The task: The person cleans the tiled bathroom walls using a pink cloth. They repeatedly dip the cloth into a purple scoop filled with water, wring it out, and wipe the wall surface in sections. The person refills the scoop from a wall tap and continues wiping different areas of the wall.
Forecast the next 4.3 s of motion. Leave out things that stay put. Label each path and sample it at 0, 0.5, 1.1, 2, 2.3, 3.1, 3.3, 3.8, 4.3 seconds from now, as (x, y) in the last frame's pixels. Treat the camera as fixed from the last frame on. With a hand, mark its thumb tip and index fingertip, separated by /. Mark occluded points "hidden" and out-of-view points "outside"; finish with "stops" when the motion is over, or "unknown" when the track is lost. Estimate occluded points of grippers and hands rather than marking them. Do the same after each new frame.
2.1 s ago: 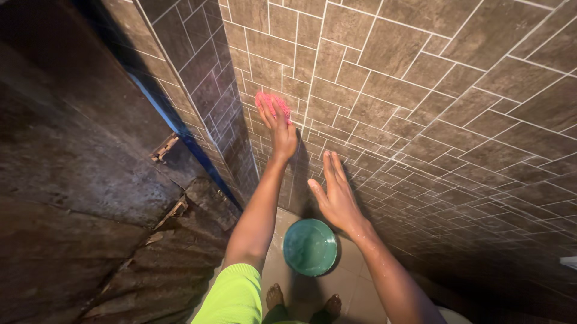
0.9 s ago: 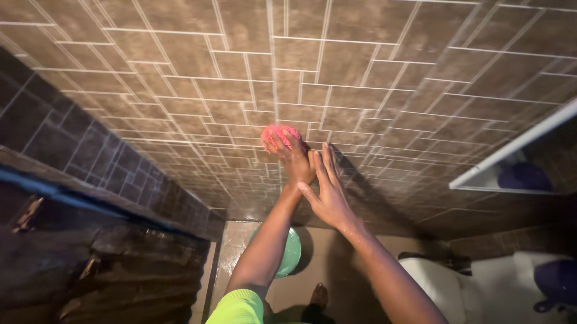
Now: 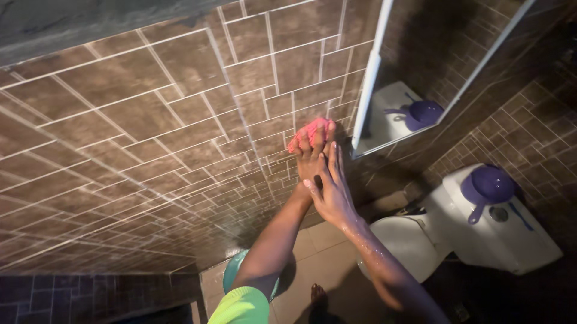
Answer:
pink cloth: (311, 135) (323, 142) (321, 147) (241, 166) (211, 176) (167, 194) (156, 201) (103, 219) (44, 244)
left hand: (333, 147)/(332, 126) (331, 166)/(341, 144) (318, 173)/(329, 156) (235, 197)/(251, 174) (204, 205)/(220, 183) (171, 222)/(184, 196) (160, 226)/(174, 203) (115, 247)/(129, 219) (78, 255)/(76, 234)
right hand: (306, 182)/(321, 152) (311, 183)/(329, 159) (313, 171)/(322, 162) (218, 199)/(235, 180) (182, 213)/(202, 191) (137, 234)/(160, 208) (127, 241)/(150, 214) (83, 260)/(106, 229) (32, 291)/(48, 252)

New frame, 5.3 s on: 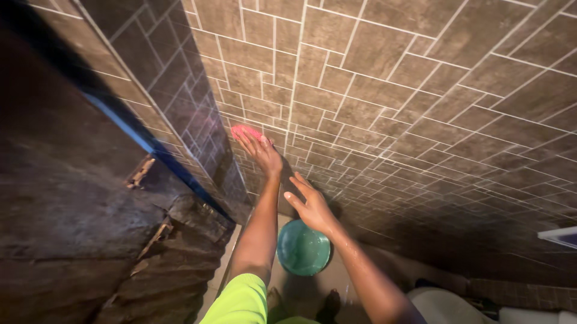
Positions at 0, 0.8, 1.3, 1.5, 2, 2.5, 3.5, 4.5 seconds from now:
pink cloth: (251, 136) (347, 167) (392, 175) (419, 184) (448, 193) (447, 194) (328, 158) (244, 143)
left hand: (263, 137)/(244, 128) (373, 173)/(350, 158) (419, 187)/(402, 170) (445, 202)/(436, 181) (449, 218)/(470, 202) (439, 212)/(459, 205) (314, 178)/(330, 171) (240, 171)/(244, 159)
right hand: (287, 196)/(292, 178) (361, 203)/(375, 179) (421, 206)/(438, 187) (437, 211)/(456, 195) (451, 216)/(466, 208) (446, 205)/(455, 204) (323, 166)/(320, 161) (309, 201)/(298, 201)

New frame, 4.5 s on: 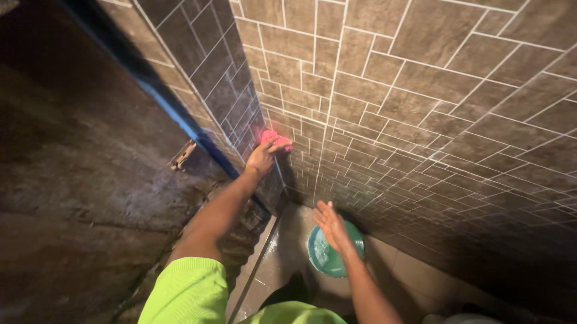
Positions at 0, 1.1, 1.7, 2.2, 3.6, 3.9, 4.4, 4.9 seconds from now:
pink cloth: (275, 140) (330, 196) (322, 196) (283, 172) (254, 166) (172, 1) outside outside
left hand: (268, 167)/(273, 156) (322, 182)/(337, 180) (322, 186)/(326, 174) (264, 158)/(268, 143) (250, 163)/(263, 145) (182, 13)/outside outside (280, 1)/outside
right hand: (332, 205)/(321, 203) (350, 206)/(366, 177) (329, 225)/(328, 200) (295, 160)/(296, 149) (247, 154)/(258, 133) (292, 99)/(304, 66) (408, 61)/outside (419, 68)/outside

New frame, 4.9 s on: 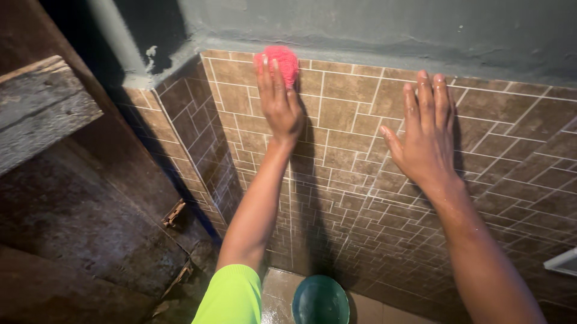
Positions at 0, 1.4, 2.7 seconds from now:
pink cloth: (279, 67) (449, 89) outside
left hand: (288, 87)/(275, 62) (447, 107)/(457, 83) outside
right hand: (381, 130)/(410, 85) (478, 162)/(534, 123) outside

